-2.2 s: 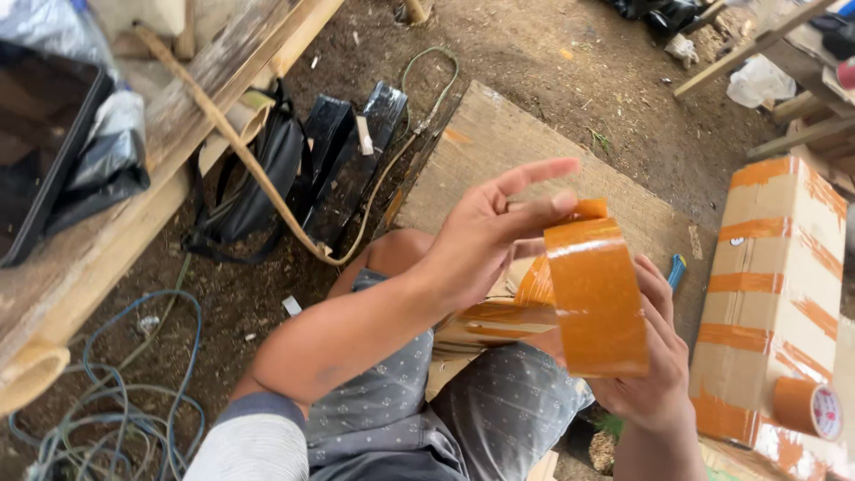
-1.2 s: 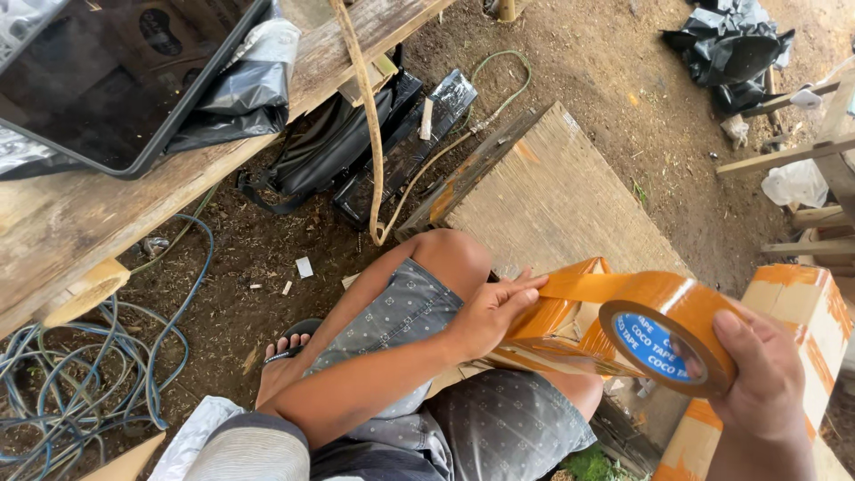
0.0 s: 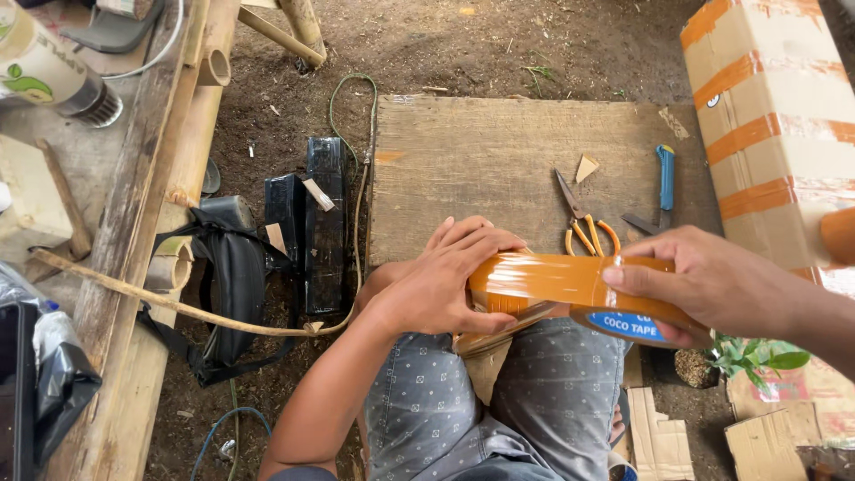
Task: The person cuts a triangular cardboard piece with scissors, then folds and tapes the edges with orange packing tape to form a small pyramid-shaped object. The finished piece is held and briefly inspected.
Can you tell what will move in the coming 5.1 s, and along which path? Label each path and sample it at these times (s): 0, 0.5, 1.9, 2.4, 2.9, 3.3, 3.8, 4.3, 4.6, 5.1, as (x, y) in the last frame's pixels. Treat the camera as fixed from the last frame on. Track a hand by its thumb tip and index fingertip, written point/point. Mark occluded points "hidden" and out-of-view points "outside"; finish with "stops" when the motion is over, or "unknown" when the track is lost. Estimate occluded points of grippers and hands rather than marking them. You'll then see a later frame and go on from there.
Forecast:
orange packing tape roll with blue core: (633, 302) (688, 326) (812, 349) (801, 360) (801, 360) (801, 360) (629, 341) (640, 359) (629, 357) (617, 352)
taped cardboard pyramid: (497, 301) (511, 291) (511, 285) (534, 282) (514, 279) (512, 286) stops
loose dark cutter blade: (640, 224) (640, 224) (640, 224) (640, 224) (640, 224) (636, 240) (630, 267) (620, 311) (625, 281) (631, 244)
left hand: (509, 329)/(522, 248) (516, 335)/(530, 248) (532, 332)/(584, 298) (584, 334)/(554, 258) (567, 308)/(540, 253) (598, 405)/(599, 357) (600, 401)/(577, 335) (626, 406)/(600, 329) (626, 405)/(603, 327) (624, 394)/(606, 310)
right hand: (602, 275)/(614, 301) (617, 313)/(600, 330) (601, 359)/(593, 358) (645, 291)/(621, 283) (594, 241)/(594, 233) (634, 214)/(641, 197) (646, 262)/(646, 257) (670, 336)/(632, 304) (645, 312)/(616, 294) (613, 217)/(615, 196)

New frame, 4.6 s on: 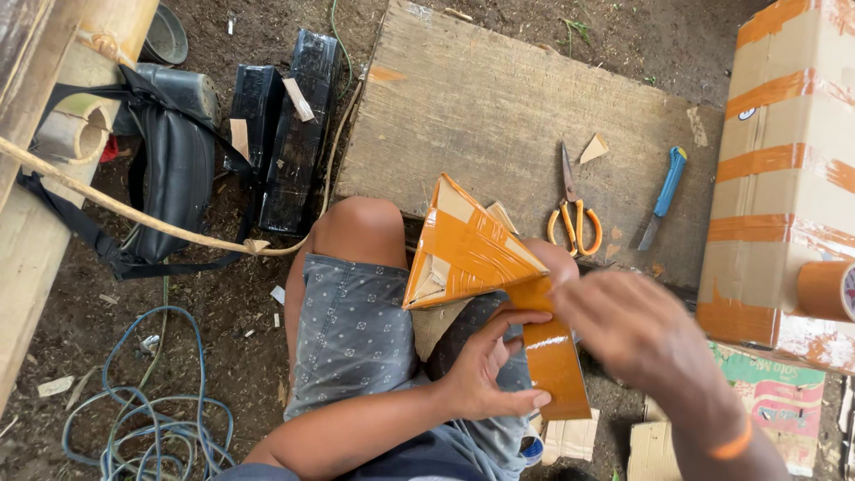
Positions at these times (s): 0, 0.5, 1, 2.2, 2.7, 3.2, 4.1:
orange packing tape roll with blue core: (556, 367) (546, 357) (563, 374) (458, 423) (252, 425) (205, 424) (422, 234)
taped cardboard pyramid: (464, 251) (464, 251) (461, 252) (440, 253) (444, 252) (423, 253) (502, 319)
loose dark cutter blade: (583, 277) (602, 241) (615, 217) stops
left hand: (541, 400)/(544, 319) (543, 389)/(553, 303) (531, 406)/(553, 332) (404, 421)/(476, 400) (224, 372)/(339, 344) (232, 343)/(334, 276) (368, 198)/(439, 164)
right hand: (591, 316)/(568, 290) (593, 207)/(603, 185) (522, 294)/(546, 279) (483, 295)/(475, 228) (445, 328)/(499, 171) (397, 274)/(429, 165) (542, 275)/(548, 256)

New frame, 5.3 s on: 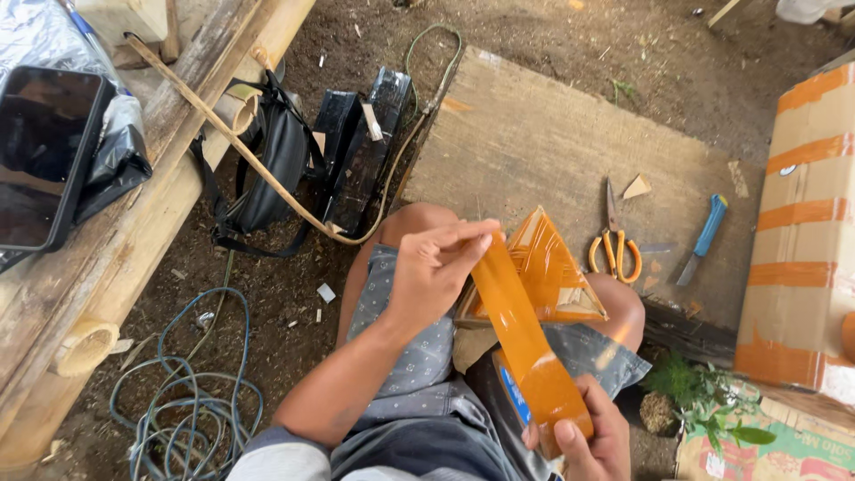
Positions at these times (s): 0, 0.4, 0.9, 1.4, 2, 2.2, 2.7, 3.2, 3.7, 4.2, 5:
orange packing tape roll with blue core: (544, 398) (541, 381) (539, 383) (539, 385) (529, 390) (533, 382) (540, 389) (533, 364) (532, 355) (543, 350) (536, 362)
taped cardboard pyramid: (541, 274) (541, 274) (541, 274) (541, 274) (541, 274) (544, 271) (529, 266) (554, 254) (565, 270) (544, 259) (525, 251)
left hand: (488, 239)/(495, 214) (478, 221)/(471, 181) (478, 223)/(472, 188) (481, 225)/(473, 191) (489, 252)/(481, 221) (494, 256)/(485, 232) (482, 337)/(486, 291) (483, 299)/(525, 273) (490, 306)/(540, 292) (488, 305)/(541, 296) (539, 417)/(535, 341)
right hand: (565, 422)/(550, 405) (542, 387)/(539, 381) (538, 390)/(538, 386) (542, 392)/(538, 387) (546, 407)/(536, 393) (553, 402)/(543, 389) (560, 403)/(547, 392) (533, 362)/(535, 368) (529, 350)/(530, 359) (525, 363)/(539, 350) (559, 372)/(553, 360)

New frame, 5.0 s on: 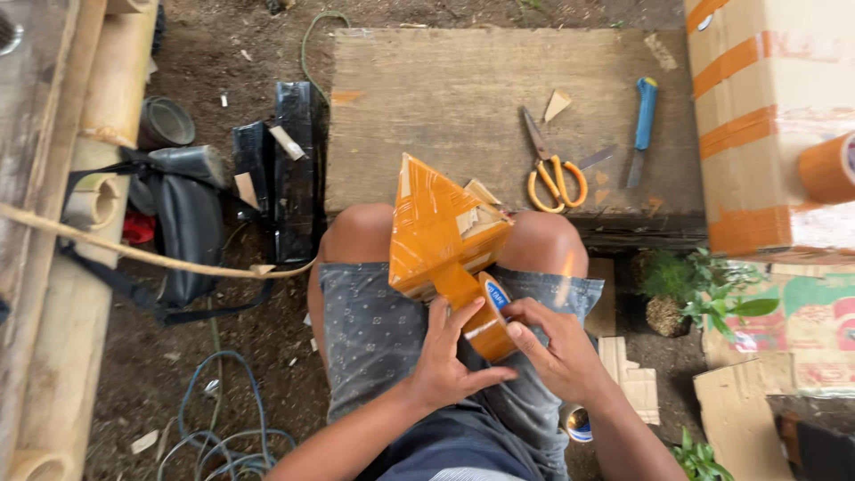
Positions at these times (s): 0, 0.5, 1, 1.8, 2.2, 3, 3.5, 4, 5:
orange packing tape roll with blue core: (489, 321) (485, 313) (485, 321) (485, 329) (488, 315) (529, 419) (454, 354) (463, 381) (338, 332)
taped cardboard pyramid: (438, 230) (438, 230) (438, 230) (438, 230) (438, 230) (438, 230) (438, 230) (421, 215) (436, 220)
loose dark cutter blade: (597, 156) (599, 160) (601, 163) (471, 271) (504, 283) (578, 198) (607, 165) (621, 174) (621, 174)
left hand: (510, 372)/(477, 302) (506, 351)/(463, 281) (489, 341)/(465, 286) (486, 344)/(470, 288) (495, 327)/(484, 270) (545, 421)/(570, 397) (446, 343)/(476, 255) (466, 365)/(501, 304) (342, 343)/(389, 212)
right hand: (513, 322)/(509, 311) (588, 154)/(587, 143) (601, 167)/(601, 154) (487, 301)/(448, 277) (492, 277)/(496, 265) (465, 306)/(488, 301) (604, 140)/(622, 131) (412, 270)/(419, 198) (485, 202)/(499, 161)

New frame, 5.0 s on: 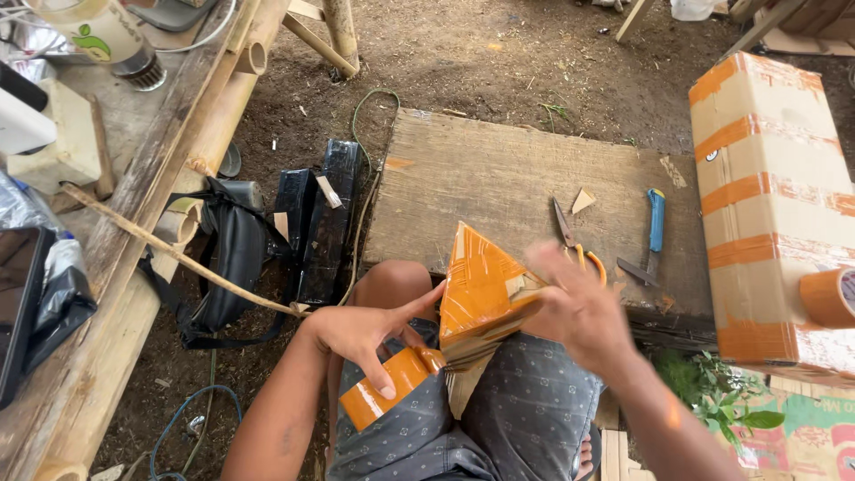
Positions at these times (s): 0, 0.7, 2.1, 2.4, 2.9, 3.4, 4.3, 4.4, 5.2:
orange packing tape roll with blue core: (386, 387) (403, 470) (601, 394) (629, 401) (598, 384) (592, 386) (589, 391) (588, 391) (586, 404)
taped cardboard pyramid: (484, 291) (501, 336) stops
left hand: (392, 399)/(446, 278) outside/(473, 376) (518, 244)/(464, 150) (548, 245)/(494, 134) (510, 232)/(486, 183) (508, 238)/(486, 194) (499, 257)/(486, 222) (499, 257)/(486, 225) (500, 277)/(493, 247)
right hand: (540, 284)/(548, 248) (548, 275)/(524, 270) (605, 394)/(601, 392) (642, 419)/(632, 392) (619, 382)/(605, 393) (610, 384)/(597, 394) (602, 398)/(590, 395) (600, 400)/(588, 392) (601, 411)/(592, 385)

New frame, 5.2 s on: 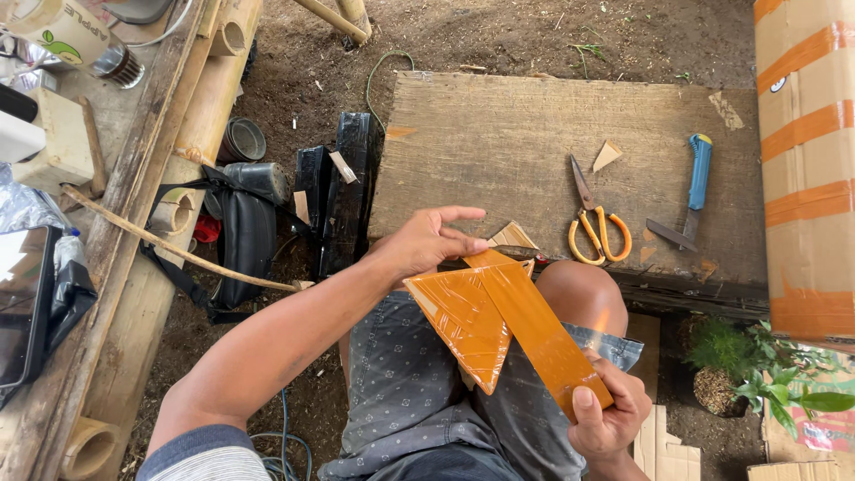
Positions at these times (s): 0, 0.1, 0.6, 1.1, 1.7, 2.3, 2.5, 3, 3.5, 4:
orange packing tape roll with blue core: (574, 381) (573, 382) (570, 386) (559, 383) (546, 398) (528, 407) (518, 408) (531, 405) (540, 407) (548, 408)
taped cardboard pyramid: (470, 315) (470, 315) (470, 315) (466, 323) (470, 321) (456, 329) (460, 322) (467, 321) stops
loose dark cutter blade: (671, 235) (671, 235) (671, 235) (671, 235) (671, 235) (671, 235) (671, 235) (671, 235) (671, 235) (650, 231)
left hand: (481, 248)/(482, 215) (482, 259)/(487, 227) (460, 243)/(480, 214) (516, 413)/(524, 261) (495, 376)/(527, 293) (486, 398)/(509, 323) (486, 374)/(518, 309) outside/(524, 403) (561, 462)/(532, 370) (569, 459)/(527, 358)
right hand: (587, 389)/(585, 360) (586, 391)/(578, 363) (581, 396)/(580, 364) (578, 403)/(566, 370) (550, 384)/(541, 396) (538, 403)/(523, 413) (536, 397)/(519, 402) (562, 392)/(537, 377) (591, 350)/(566, 353) (649, 235)/(650, 233)

